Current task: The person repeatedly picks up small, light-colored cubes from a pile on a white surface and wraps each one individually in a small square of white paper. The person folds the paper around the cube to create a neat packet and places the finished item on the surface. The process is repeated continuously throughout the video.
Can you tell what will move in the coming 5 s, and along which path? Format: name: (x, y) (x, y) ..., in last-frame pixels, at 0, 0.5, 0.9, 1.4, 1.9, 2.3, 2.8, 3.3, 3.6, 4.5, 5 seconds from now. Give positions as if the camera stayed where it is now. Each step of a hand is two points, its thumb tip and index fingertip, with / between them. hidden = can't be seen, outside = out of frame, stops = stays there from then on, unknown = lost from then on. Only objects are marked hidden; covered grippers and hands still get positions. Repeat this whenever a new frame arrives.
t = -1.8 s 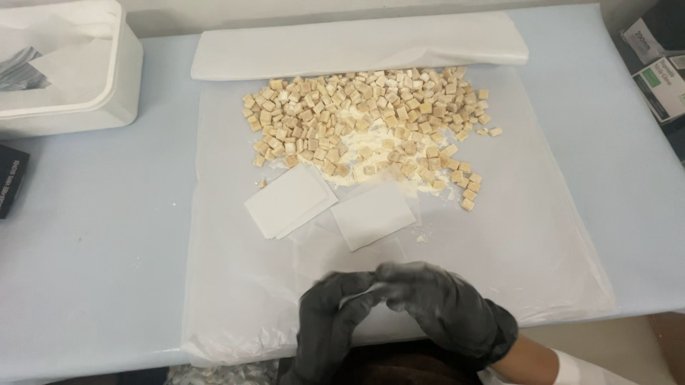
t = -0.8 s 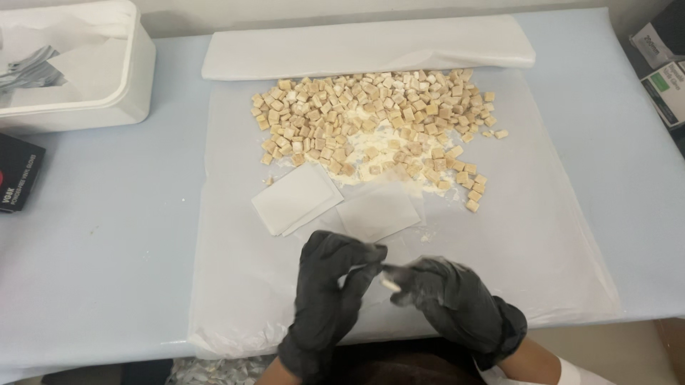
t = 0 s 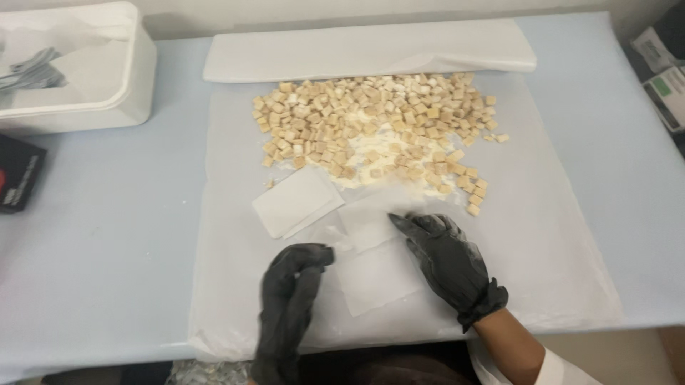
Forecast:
small beige cube: (407, 254) (416, 235) (410, 253) (400, 278) (374, 284) (362, 275) (363, 259) (375, 268) (383, 275) hidden hidden
small beige cube: hidden hidden hidden hidden hidden hidden hidden hidden hidden (428, 175) (409, 256)
translucent white paper square: (380, 278) (380, 278) (380, 278) (371, 290) (361, 294) (362, 276) (363, 259) (385, 243) (383, 275) hidden hidden
left hand: (312, 269)/(321, 261) (41, 371)/(41, 358) (207, 290)/(205, 272) (338, 294)/(343, 267) (323, 312)/(336, 271) (337, 277)/(339, 268) (348, 251)/(331, 243) (362, 256)/(368, 239) (369, 284)/(372, 253) (317, 283)/(309, 268) (343, 278)/(341, 260)
right hand: (408, 243)/(396, 217) (414, 242)/(409, 220) (411, 245)/(407, 228) (398, 290)/(387, 270) (374, 295)/(360, 267) (382, 267)/(370, 254) (386, 258)/(402, 260) (411, 241)/(390, 226) (397, 276)/(408, 250) (432, 179)/(433, 165) (413, 266)/(412, 257)

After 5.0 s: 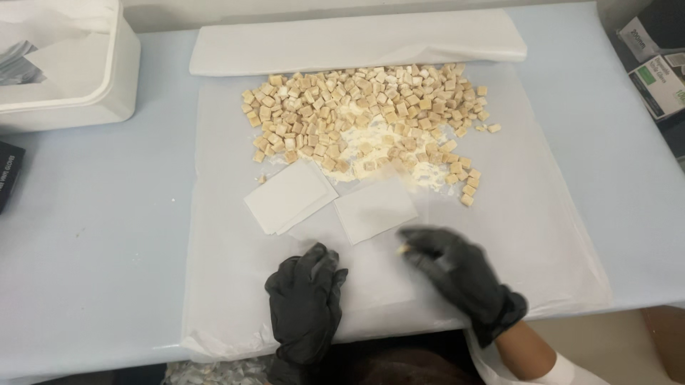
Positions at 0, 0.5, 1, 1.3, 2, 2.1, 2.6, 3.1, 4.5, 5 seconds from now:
small beige cube: (404, 249) (372, 274) (373, 273) (371, 273) (367, 254) (368, 252) (389, 273) (381, 280) hidden hidden
translucent white paper square: (375, 276) (370, 282) (366, 283) (365, 285) (365, 255) (367, 252) (391, 274) (380, 280) hidden hidden
left hand: (339, 273)/(336, 255) (346, 305)/(363, 274) (347, 280)/(346, 258) (330, 299)/(355, 268) (355, 263)/(341, 250) (350, 257)/(345, 238) (362, 279)/(374, 252) (365, 293)/(364, 282) (337, 307)/(355, 285) (338, 279)/(344, 262)
right hand: (408, 259)/(406, 250) (380, 281)/(368, 252) (380, 282)/(370, 260) (380, 281)/(368, 259) (380, 261)/(387, 253) (384, 253)/(399, 252) (400, 275)/(383, 279) (389, 278)/(367, 262) (384, 284)/(368, 255) (377, 282)/(368, 258)

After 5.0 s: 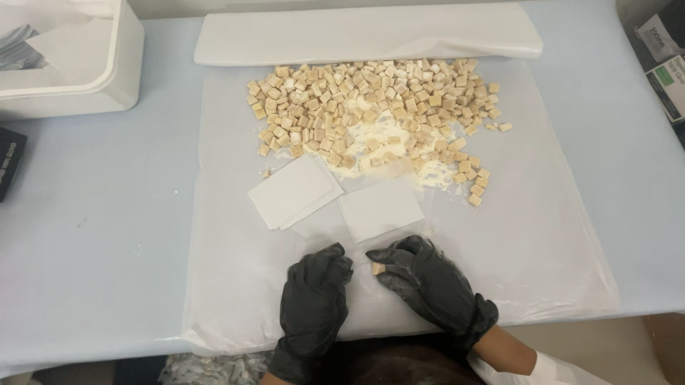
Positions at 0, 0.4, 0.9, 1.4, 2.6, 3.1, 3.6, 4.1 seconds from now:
small beige cube: (378, 268) (373, 268) (369, 262) (386, 236) hidden hidden hidden hidden
translucent white paper square: (365, 273) (367, 276) (359, 264) (386, 234) hidden hidden hidden hidden
translucent white paper square: hidden hidden hidden hidden (341, 260) (377, 267) (367, 274) (371, 269)
left hand: (340, 275)/(347, 258) (334, 298)/(355, 276) (360, 271)/(350, 251) (361, 256)/(370, 228) (268, 307)/(256, 285) (345, 271)/(337, 255) (330, 298)/(350, 260) (339, 299)/(364, 273)
right hand: (380, 279)/(371, 255) (379, 279)/(369, 251) (377, 271)/(368, 247) (406, 239)/(408, 232) (429, 183)/(427, 165) (427, 227)/(425, 214) (385, 277)/(378, 250) (382, 279)/(371, 252)

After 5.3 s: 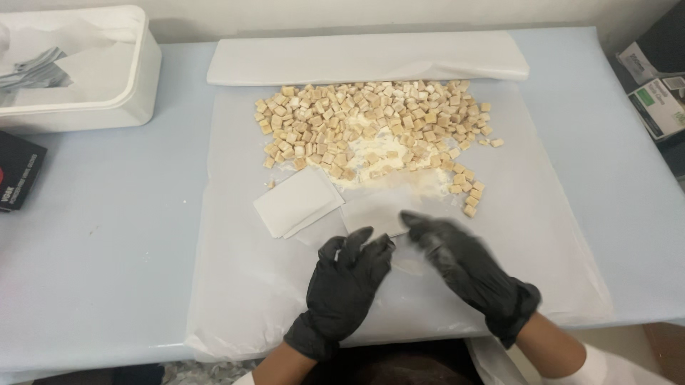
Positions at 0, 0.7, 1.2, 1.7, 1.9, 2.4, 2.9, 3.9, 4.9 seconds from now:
small beige cube: hidden hidden hidden hidden hidden (423, 248) (409, 260) (379, 286) (394, 302)
translucent white paper square: (399, 244) (382, 290) (376, 282) hidden hidden hidden hidden hidden hidden
translucent white paper square: hidden hidden hidden hidden hidden hidden (364, 274) (371, 291) (403, 296)
left hand: (373, 272)/(386, 246) (372, 288)/(374, 268) (362, 286)/(370, 268) (312, 326)/(313, 305) (228, 297)/(227, 277) (329, 286)/(323, 274) (319, 277)/(327, 258) (356, 293)/(352, 278) (365, 284)/(363, 274)
right hand: (428, 248)/(413, 239) (400, 279)/(385, 256) (400, 291)/(391, 273) (404, 260)/(390, 242) (450, 180)/(448, 165) (431, 240)/(427, 220) (422, 252)/(417, 233) (395, 287)/(381, 271) (413, 298)/(399, 297)

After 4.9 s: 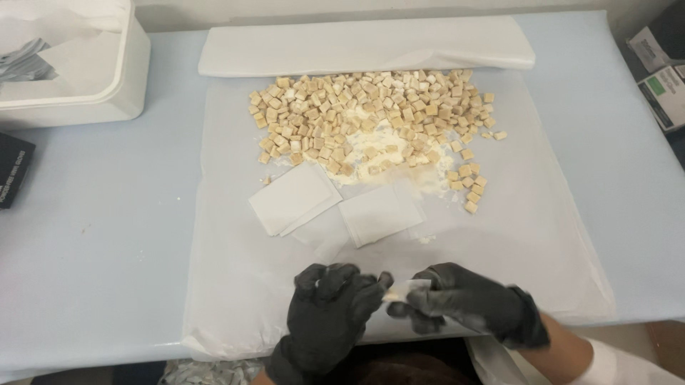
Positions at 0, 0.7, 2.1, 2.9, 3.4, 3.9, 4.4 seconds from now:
small beige cube: hidden hidden (380, 284) (366, 262) (390, 285) (377, 294) hidden
translucent white paper square: hidden hidden (363, 288) (365, 262) (391, 285) (377, 294) hidden
left hand: (364, 279)/(362, 269) (273, 319)/(275, 295) (334, 292)/(345, 261) (349, 267)/(337, 260) (366, 288)/(375, 266) (362, 309)/(358, 292) (286, 282)/(276, 245)
right hand: (412, 292)/(398, 292) (402, 271)/(398, 236) (381, 296)/(370, 272) (381, 263)/(393, 253) (411, 285)/(397, 290) (391, 295)/(369, 278) (477, 207)/(461, 191)

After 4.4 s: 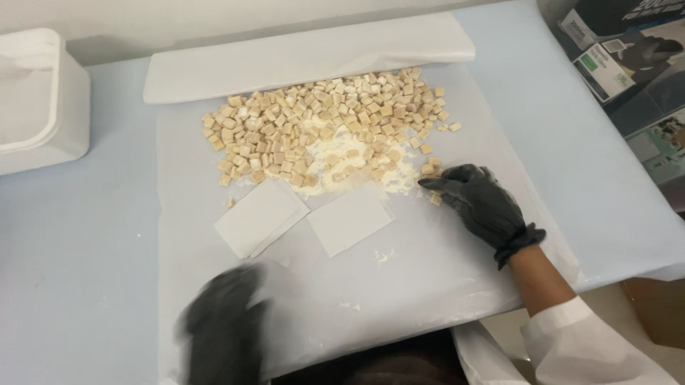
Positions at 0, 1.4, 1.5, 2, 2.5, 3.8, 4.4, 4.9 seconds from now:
small beige cube: (437, 186) (381, 278) (377, 283) hidden hidden hidden hidden hidden
small beige cube: hidden (430, 201) (430, 201) (430, 201) (430, 201) (430, 201) (431, 199) (368, 282)
translucent white paper square: hidden (352, 271) (350, 276) (356, 293) (347, 274) hidden hidden hidden
left hand: (269, 302)/(254, 266) (337, 300)/(333, 269) (329, 305)/(333, 274) (316, 328)/(349, 284) (336, 267)/(330, 258) (355, 301)/(364, 296) (261, 319)/(244, 293) (336, 298)/(326, 270)
right hand: (447, 198)/(431, 185) (379, 289)/(367, 264) (378, 294)/(362, 270) (364, 292)/(347, 271) (363, 281)/(350, 263) (395, 307)/(371, 276) (428, 210)/(435, 194) (371, 292)/(360, 270)

